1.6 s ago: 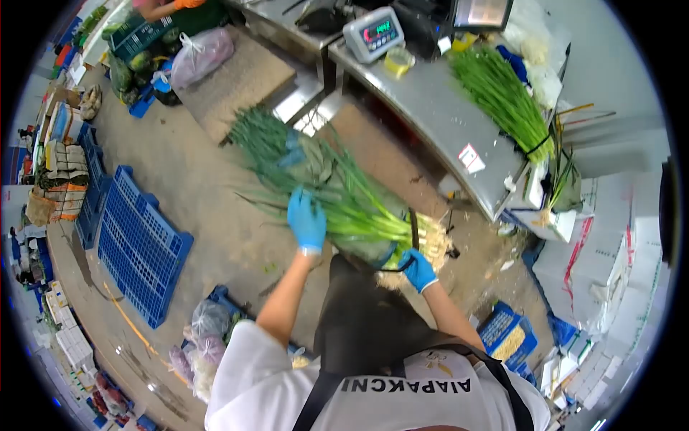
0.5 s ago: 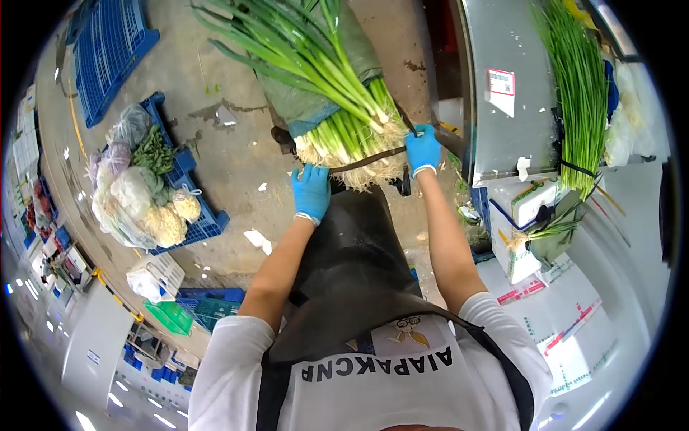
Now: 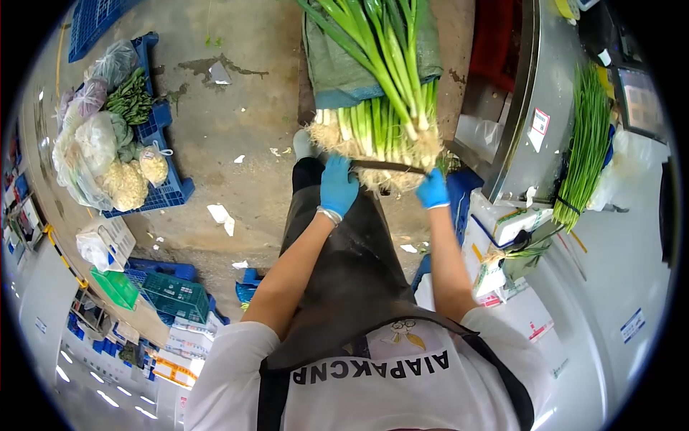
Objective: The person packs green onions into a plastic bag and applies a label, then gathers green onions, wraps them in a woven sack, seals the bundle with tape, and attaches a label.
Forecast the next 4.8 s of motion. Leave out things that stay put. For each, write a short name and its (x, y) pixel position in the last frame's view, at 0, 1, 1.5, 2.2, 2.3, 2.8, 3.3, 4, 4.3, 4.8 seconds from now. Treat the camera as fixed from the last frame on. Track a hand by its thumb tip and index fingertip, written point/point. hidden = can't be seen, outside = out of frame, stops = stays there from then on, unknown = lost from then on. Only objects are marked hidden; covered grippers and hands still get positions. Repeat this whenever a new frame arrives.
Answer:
large bundle of green onions: (361, 75) (361, 75) (361, 75) (361, 75) (361, 75) (366, 63) (340, 57) (374, 76) (384, 70) (399, 78)
green woven sack: (342, 70) (342, 70) (342, 70) (351, 51) (354, 53) (351, 27) (366, 4) (410, 24) (407, 15) (385, 31)
short dark strap: (388, 166) (426, 213) (436, 158) stops
small bunch of green onions: (390, 59) (390, 59) (384, 31) (397, 10) (410, 12) outside outside (502, 21) (488, 34) (504, 34)
left hand: (350, 176)/(349, 162) (366, 193)/(367, 186) (313, 151)/(311, 137) (312, 76)/(290, 69) (310, 81)/(296, 78) (320, 85)/(308, 91) (426, 32)/(412, 45) (317, 21)/(326, 33) outside (407, 96)/(398, 80)
right hand: (422, 164)/(419, 159) (446, 249)/(442, 251) (407, 120)/(457, 87) (417, 84)/(430, 72) (434, 81)/(438, 71) (419, 67)/(413, 54) (419, 49)/(425, 33) (496, 44)/(483, 33) (480, 67)/(476, 59) (487, 86)/(492, 79)

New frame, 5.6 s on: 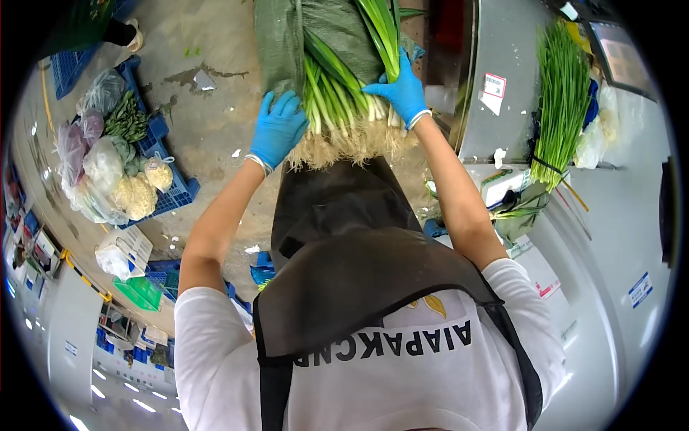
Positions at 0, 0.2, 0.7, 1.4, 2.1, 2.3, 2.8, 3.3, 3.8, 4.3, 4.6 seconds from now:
large bundle of green onions: (334, 75) (348, 68) (332, 51) (330, 45) (330, 45) (330, 45) (330, 45) (330, 45) (330, 45) (330, 45) (336, 29)
green woven sack: (312, 32) (342, 24) (341, 16) (341, 23) (341, 23) (322, 20) (319, 30) (319, 30) (319, 30) (319, 30) (338, 21)
small bunch of green onions: (385, 38) (436, 40) (575, 345) (562, 267) (525, 218) stops
left hand: (304, 123)/(302, 114) (306, 129)/(308, 117) (332, 129)/(334, 117) (375, 203)/(370, 196) (343, 211)/(339, 203) (278, 169)/(277, 161) outside outside/(243, 7) (131, 13)/(147, 6) outside (309, 5)/outside
right hand: (369, 85)/(397, 50) (432, 98)/(446, 72) (551, 350)/(557, 342) (546, 262)/(544, 259) (432, 213)/(430, 211) (394, 110)/(388, 107) outside outside outside outside outside

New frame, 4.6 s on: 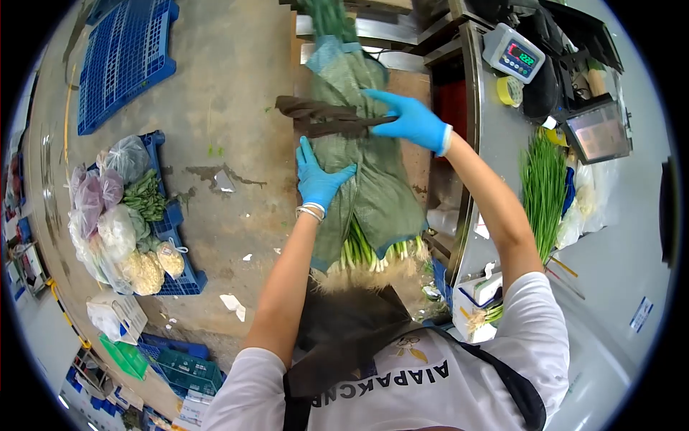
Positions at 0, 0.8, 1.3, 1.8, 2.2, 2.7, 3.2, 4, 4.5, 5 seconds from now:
large bundle of green onions: (361, 172) (368, 171) (367, 178) (367, 187) (361, 181) (380, 211) (369, 200) (354, 195) (360, 183) (365, 194)
green woven sack: (364, 167) (371, 166) (370, 165) (368, 146) (374, 136) (415, 173) (408, 171) (408, 166) (412, 155) (439, 192)
long brown cloth strap: (328, 116) (358, 97) (622, 219) (575, 364) (526, 363) (504, 355) (511, 302) stops
left hand: (352, 167)/(301, 140) (362, 162)/(309, 143) (365, 164)/(309, 145) (332, 169)/(297, 156) (305, 193)/(309, 190) (338, 228)/(333, 218) (318, 221)/(291, 213) (305, 222)/(301, 210) (320, 221)/(295, 203) (356, 237)/(302, 214)
right hand: (377, 128)/(373, 94) (489, 73)/(463, 80) unknown

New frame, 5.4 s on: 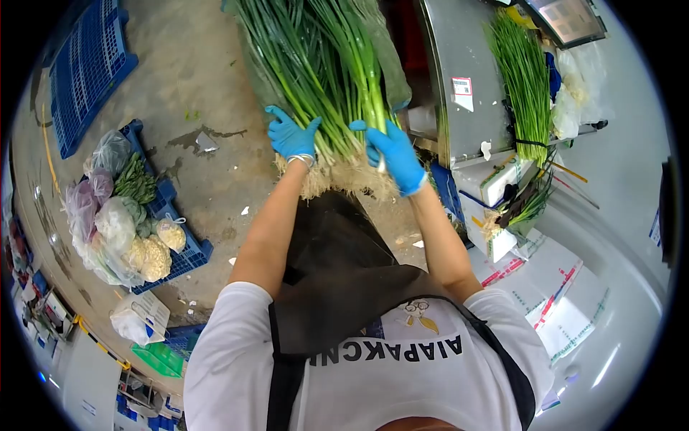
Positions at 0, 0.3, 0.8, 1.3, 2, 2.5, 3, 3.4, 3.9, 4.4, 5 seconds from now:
large bundle of green onions: (323, 86) (323, 86) (323, 86) (323, 86) (321, 65) (329, 88) (320, 66) (312, 67) (326, 56) (333, 70) (311, 86)
green woven sack: (385, 54) (385, 54) (388, 41) (380, 34) (381, 33) (398, 73) (383, 39) (396, 45) (292, 73) (272, 53) (398, 57)
handful of green onions: (368, 81) (508, 113) (596, 231) (562, 194) hidden hidden hidden hidden hidden hidden hidden
left hand: (322, 120)/(268, 109) (296, 112)/(258, 108) (261, 118)/(259, 115) (259, 119)/(257, 118) (279, 95)/(284, 93) (268, 134)/(270, 123) (298, 143)/(295, 132) (267, 138)/(268, 135) (334, 106)/(333, 103) (283, 122)/(282, 113) (241, 132)/(242, 134)
right hand: (370, 131)/(360, 126) (499, 189)/(485, 171) (565, 245)/(564, 237) (460, 176)/(475, 155) (409, 64)/(402, 60) (419, 114)/(411, 108) (417, 119)/(411, 117) (400, 103)/(399, 95) (392, 103)/(389, 96) (395, 98)/(397, 95) (388, 101)/(397, 97)

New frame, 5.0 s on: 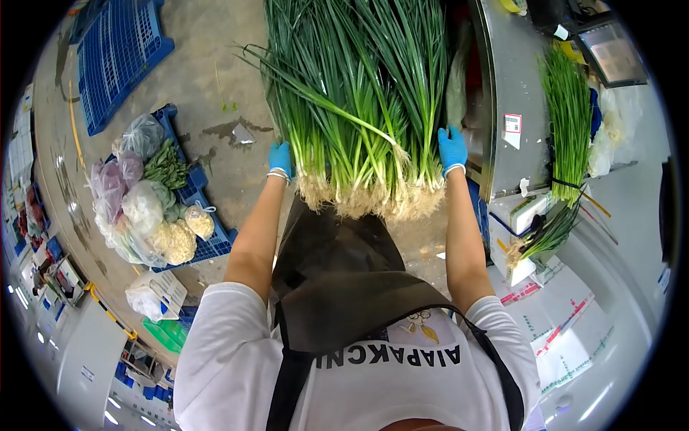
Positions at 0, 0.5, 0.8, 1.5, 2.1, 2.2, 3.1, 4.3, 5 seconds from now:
large bundle of green onions: (364, 102) (379, 91) (379, 91) (379, 91) (379, 91) (379, 91) (376, 91) (369, 107) (377, 110)
green woven sack: (456, 86) (288, 111) (294, 97) (294, 85) (298, 89) (301, 86) (302, 92) (280, 101) (289, 102)
single green onion: (339, 113) (324, 97) (385, 134) (385, 134) (385, 134) (385, 134) hidden hidden hidden
left hand: (287, 141)/(288, 142) (302, 143)/(304, 142) (315, 144)/(316, 144) (322, 144)/(322, 141) (328, 141)/(328, 136) (331, 141)/(331, 135) (325, 140)/(325, 136) (288, 148)/(290, 147) (290, 146)/(295, 144)
right hand: (440, 129)/(448, 124) (366, 130)/(370, 118) (421, 155)/(436, 141) (428, 143)/(447, 132) (434, 108)/(446, 101) (432, 108)/(443, 101) (444, 97)/(456, 95) (309, 168)/(318, 157) (350, 163)/(340, 154)

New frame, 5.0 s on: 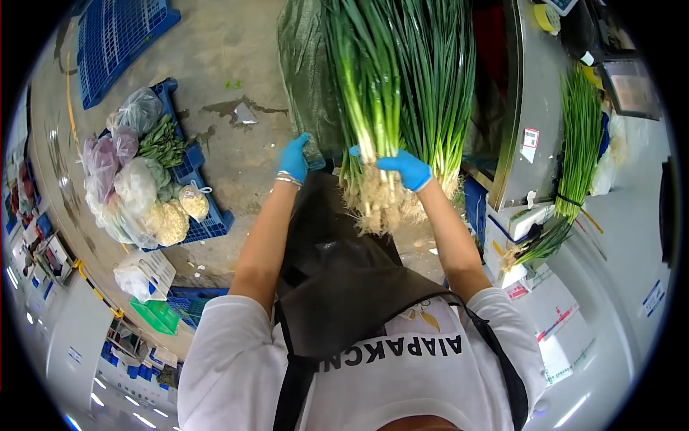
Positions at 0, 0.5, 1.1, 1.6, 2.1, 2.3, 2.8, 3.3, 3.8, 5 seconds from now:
large bundle of green onions: (404, 108) (402, 99) (408, 74) (405, 81) (400, 105) stops
green woven sack: (307, 86) (311, 74) (323, 97) (323, 97) (323, 97) (323, 97) (323, 97) hidden hidden hidden
left hand: (305, 134)/(310, 132) (308, 124)/(299, 129) (370, 104)/(347, 99) (349, 103)/(331, 101) (308, 125)/(313, 125) (288, 141)/(293, 144) (305, 151)/(297, 149) (317, 166)/(310, 162) (396, 233)/(389, 220) (527, 263)/(523, 264)
right hand: (375, 162)/(363, 149) (425, 177)/(421, 162) (435, 186)/(452, 165) (464, 174)/(465, 168) (477, 186)/(479, 178) (464, 194)/(477, 186) (460, 209)/(462, 203) (508, 261)/(505, 260) (519, 262)/(515, 263) (522, 258)/(522, 256)

